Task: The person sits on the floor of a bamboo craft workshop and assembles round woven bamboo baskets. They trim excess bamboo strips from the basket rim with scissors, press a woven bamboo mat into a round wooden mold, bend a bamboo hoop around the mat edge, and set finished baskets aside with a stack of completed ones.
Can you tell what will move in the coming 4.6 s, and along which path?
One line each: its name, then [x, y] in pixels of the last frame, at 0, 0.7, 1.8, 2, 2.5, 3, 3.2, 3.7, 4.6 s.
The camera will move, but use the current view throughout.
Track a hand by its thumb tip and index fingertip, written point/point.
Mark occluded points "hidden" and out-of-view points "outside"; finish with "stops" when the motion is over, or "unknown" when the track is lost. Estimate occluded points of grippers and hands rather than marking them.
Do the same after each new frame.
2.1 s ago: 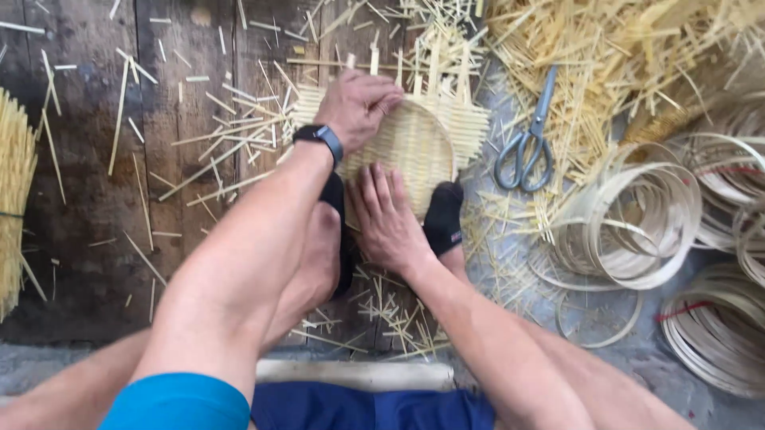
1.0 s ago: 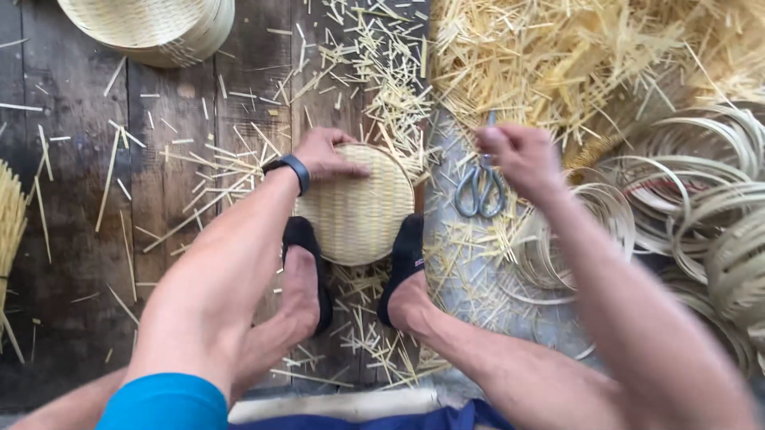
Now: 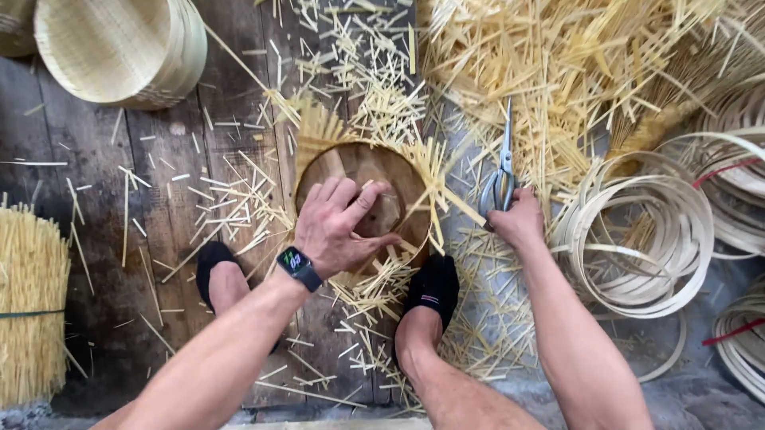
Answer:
blue-grey metal scissors: [504, 165] [476, 271] [444, 214] [458, 211] [448, 204] [433, 195] [448, 202] [438, 200] [427, 202]
round wooden mold with handle: [363, 203] [352, 221] [369, 219] [371, 222] [372, 227] [371, 227] [366, 229] stops
round woven bamboo basket: [363, 208] [351, 223] [369, 221] [370, 224] [372, 228] [371, 228] [366, 230] stops
left hand: [391, 248]/[388, 192] [389, 240]/[354, 189] [401, 236]/[377, 196] [398, 242]/[379, 199] [389, 255]/[390, 208] [398, 258]/[392, 225] [388, 267]/[389, 236] [373, 281]/[388, 252] [373, 256]/[371, 197]
right hand: [493, 218]/[512, 200] [464, 285]/[483, 282] [453, 226]/[478, 223] [474, 220]/[488, 218] [455, 214]/[484, 204] [455, 211]/[471, 198] [473, 205]/[484, 203] [453, 213]/[476, 202] [445, 211]/[462, 202]

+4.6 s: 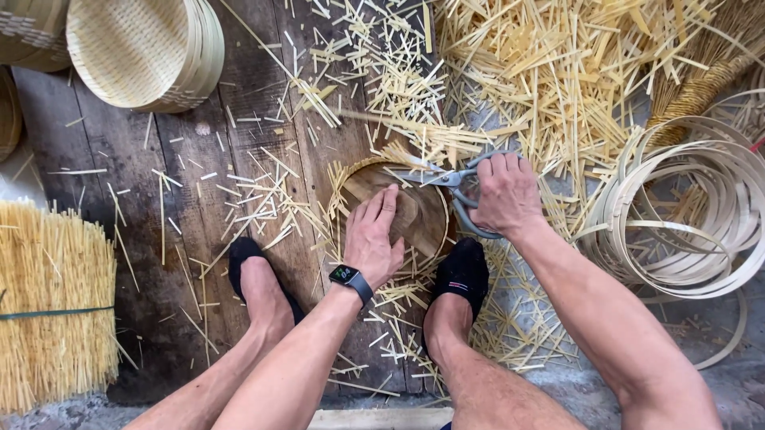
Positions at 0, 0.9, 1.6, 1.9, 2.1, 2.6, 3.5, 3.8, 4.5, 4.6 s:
blue-grey metal scissors: [452, 179] [448, 172] [470, 170] [478, 170] [525, 147] [498, 158] stops
round wooden mold with handle: [391, 215] [387, 215] [383, 218] [384, 220] [389, 223] [405, 220] [401, 214] [393, 191] [433, 231] [471, 218]
round woven bamboo basket: [391, 216] [387, 216] [381, 218] [383, 220] [388, 223] [405, 219] [397, 222] [388, 197] [366, 219] [346, 214]
left hand: [398, 239]/[392, 178] [417, 243]/[409, 198] [396, 253]/[402, 218] [389, 262]/[409, 223] [359, 175]/[351, 172] [403, 157]/[378, 160] [345, 223]/[348, 219] [361, 238]/[369, 234] [321, 214]/[338, 196] [283, 208]/[308, 197]
right hand: [472, 187]/[491, 177] [475, 183]/[494, 174] [477, 190]/[508, 176] [491, 187]/[514, 192] [510, 186]/[550, 165] [444, 198]/[452, 195] [451, 233]/[448, 225] [436, 231]/[434, 229] [453, 221]/[442, 203] [506, 212]/[472, 190]

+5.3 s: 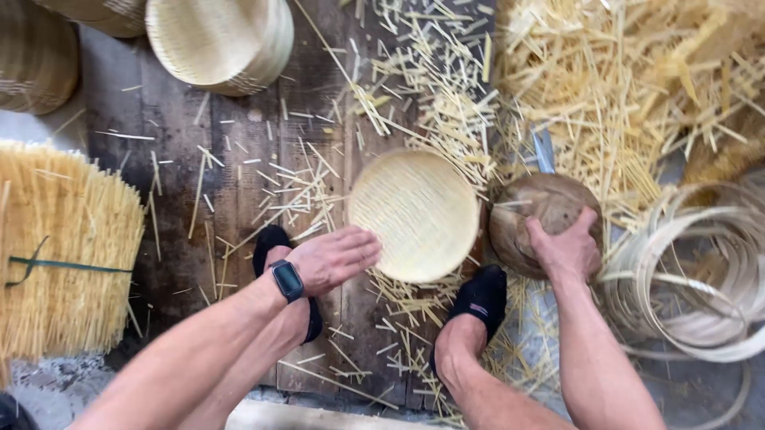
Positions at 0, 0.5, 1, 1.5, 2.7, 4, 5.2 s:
round wooden mold with handle: [544, 225] [536, 231] [533, 229] [536, 231] [417, 228] hidden hidden
round woven bamboo basket: [414, 215] [165, 5] outside [167, 3] [208, 63] stops
woven bamboo mat: hidden hidden outside outside outside [419, 223] [411, 267]
left hand: [348, 251]/[374, 241] [204, 82]/[219, 68] [210, 83]/[224, 66] [215, 90]/[228, 71] [266, 290]/[277, 299] [357, 223]/[353, 210] [403, 205]/[430, 210]
right hand: [530, 222]/[585, 209] [524, 232]/[583, 214] [519, 230]/[579, 212] [520, 232]/[581, 213] [532, 251]/[547, 241] [496, 239]/[499, 230] [671, 387]/[677, 382]

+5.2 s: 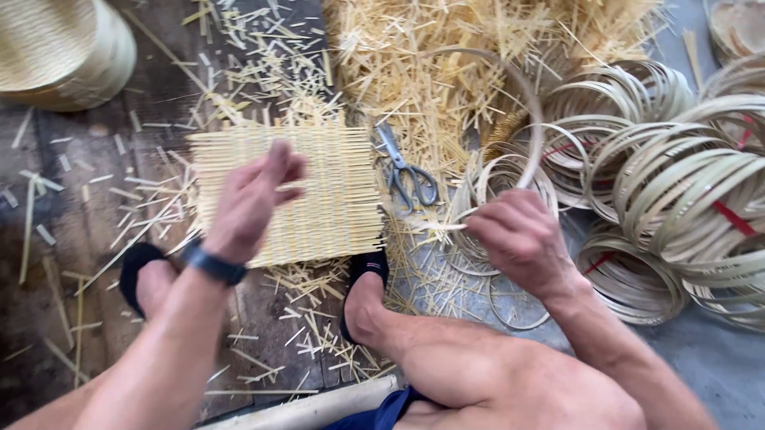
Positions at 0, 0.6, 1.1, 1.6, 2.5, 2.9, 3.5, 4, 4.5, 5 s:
thin bamboo hoop: [460, 134] [349, 207] [340, 140] [352, 241] [362, 238] [336, 222] [309, 196] [310, 195] [310, 192] [307, 201]
left hand: [272, 144]/[296, 155] [258, 159]/[276, 173] [253, 174]/[286, 173] [283, 187]/[285, 216] [268, 176]/[302, 196] [251, 169]/[261, 191] [252, 201]/[246, 189] [254, 205]/[248, 200] [256, 205]/[249, 196] [252, 210]/[245, 205]
right hand: [476, 226]/[476, 219] [414, 142]/[400, 171] [442, 127]/[408, 140] [394, 160]/[407, 185] [380, 162]/[380, 155] [406, 159]/[398, 186] [363, 185]/[368, 181] [364, 177]/[368, 172] [365, 180]/[368, 177] [358, 180]/[362, 178]

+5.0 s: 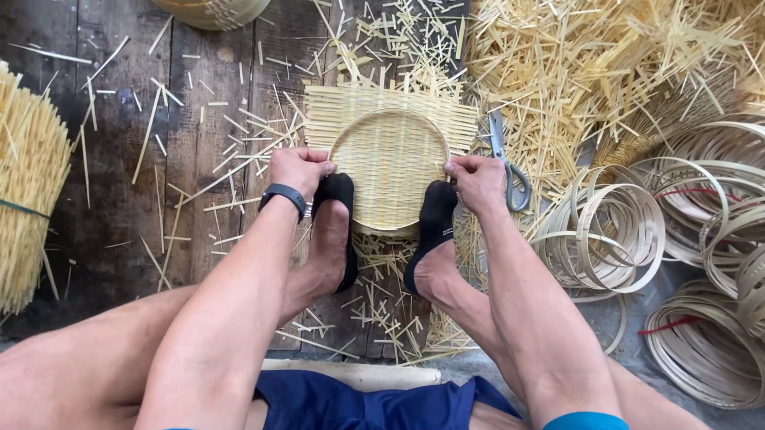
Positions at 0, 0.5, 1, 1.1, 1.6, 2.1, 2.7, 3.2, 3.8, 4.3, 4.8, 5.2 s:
blue-grey metal scissors: [501, 159] [501, 159] [501, 159] [501, 159] [501, 159] [506, 163] [508, 189] [490, 247] [470, 174] [462, 165] [472, 166] [468, 169]
round wooden mold with handle: hidden hidden hidden hidden hidden [402, 188] [410, 150] [398, 150] [401, 164] [407, 164] [408, 170] [412, 172]
woven bamboo mat: [390, 161] [411, 135] [399, 138] [399, 144] [436, 102] [434, 189] [451, 135] [431, 133] [433, 148] [444, 149] [445, 156] [454, 156]
thin bamboo hoop: [388, 171] [406, 158] [394, 165] [395, 169] [414, 115] hidden hidden hidden hidden hidden hidden hidden
left hand: [331, 165]/[325, 157] [402, 99]/[399, 96] [397, 101]/[387, 117] [395, 98]/[381, 120] [420, 110]/[411, 77] [376, 243]/[397, 227] [422, 193]/[434, 155] [428, 173]/[419, 139] [435, 182]/[416, 148] [433, 194]/[427, 162] [416, 214]/[427, 183] [428, 212]/[419, 153]
right hand: [448, 164]/[451, 162] [362, 218]/[371, 168] [416, 108]/[419, 102] [417, 108]/[422, 126] [580, 134]/[579, 140] [498, 206]/[512, 193] [491, 224]/[495, 212] [471, 252]/[485, 245] [468, 190]/[491, 190] [481, 179]/[492, 180] stops

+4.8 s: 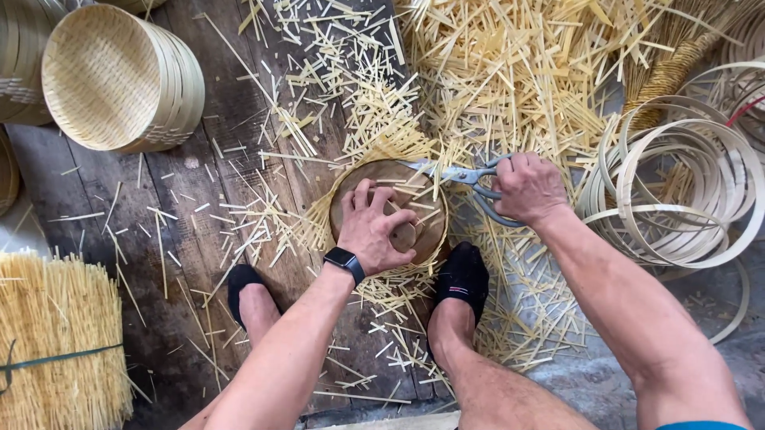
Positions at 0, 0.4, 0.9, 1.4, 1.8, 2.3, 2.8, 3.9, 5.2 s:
blue-grey metal scissors: [469, 177] [467, 180] [459, 180] [447, 180] [444, 184] [450, 186] [455, 186] [447, 184] [534, 151]
round wooden mold with handle: [388, 215] [388, 220] [384, 219] [393, 218] [390, 221] [380, 222] [376, 222] [378, 223] [399, 230]
woven bamboo mat: [388, 215] [388, 220] [384, 219] [391, 221] [388, 221] [380, 222] [376, 222] [378, 223] [399, 230]
left hand: [411, 256]/[413, 221] [420, 254]/[388, 198] [400, 234]/[369, 184] [387, 254]/[399, 194] [377, 245]/[411, 204] [409, 250]/[369, 190] [406, 244]/[358, 187] [385, 248]/[375, 187] [392, 165]/[379, 170]
right hand: [499, 181]/[512, 177] [498, 181]/[512, 179] [476, 181]/[501, 178] [477, 186]/[495, 176] [475, 184]/[493, 178] [485, 187]/[497, 184] [485, 191]/[495, 185] [479, 192]/[495, 181] [443, 194]/[448, 193]

